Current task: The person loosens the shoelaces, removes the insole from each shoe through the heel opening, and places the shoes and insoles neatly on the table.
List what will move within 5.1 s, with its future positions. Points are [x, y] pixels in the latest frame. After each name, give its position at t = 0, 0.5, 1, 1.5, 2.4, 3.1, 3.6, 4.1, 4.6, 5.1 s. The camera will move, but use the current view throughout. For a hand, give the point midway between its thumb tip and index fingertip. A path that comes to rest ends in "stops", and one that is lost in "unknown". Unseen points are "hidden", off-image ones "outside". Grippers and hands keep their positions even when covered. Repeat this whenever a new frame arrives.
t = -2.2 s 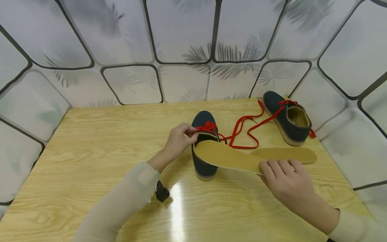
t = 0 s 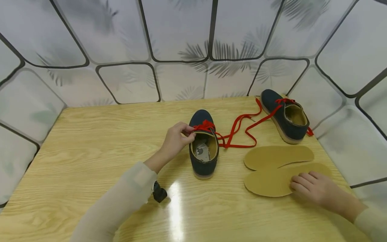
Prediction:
navy shoe with red laces: [204, 143] [204, 143] [204, 143] [204, 143] [204, 144] [203, 143] [211, 135] [220, 125] [231, 120] [241, 120]
left hand: [195, 134] [195, 134] [195, 134] [195, 134] [195, 134] [195, 134] [203, 125] [213, 115] [225, 115] [236, 115]
right hand: [294, 184] [298, 192] [287, 186] [260, 161] [219, 138] [214, 134] [220, 126] [230, 117] [241, 110] [252, 109]

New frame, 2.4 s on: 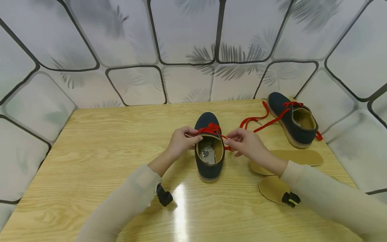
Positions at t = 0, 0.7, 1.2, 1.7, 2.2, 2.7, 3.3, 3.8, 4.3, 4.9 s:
navy shoe with red laces: [209, 146] [209, 146] [217, 137] [225, 127] [237, 122] [247, 122] [253, 122] stops
left hand: [201, 136] [201, 136] [208, 127] [218, 117] [231, 117] [242, 117] [246, 121] [237, 131] [217, 147] [188, 153]
right hand: [225, 140] [219, 136] [226, 129] [236, 119] [247, 113] [258, 112] [263, 113] [258, 117] [241, 129] [226, 151]

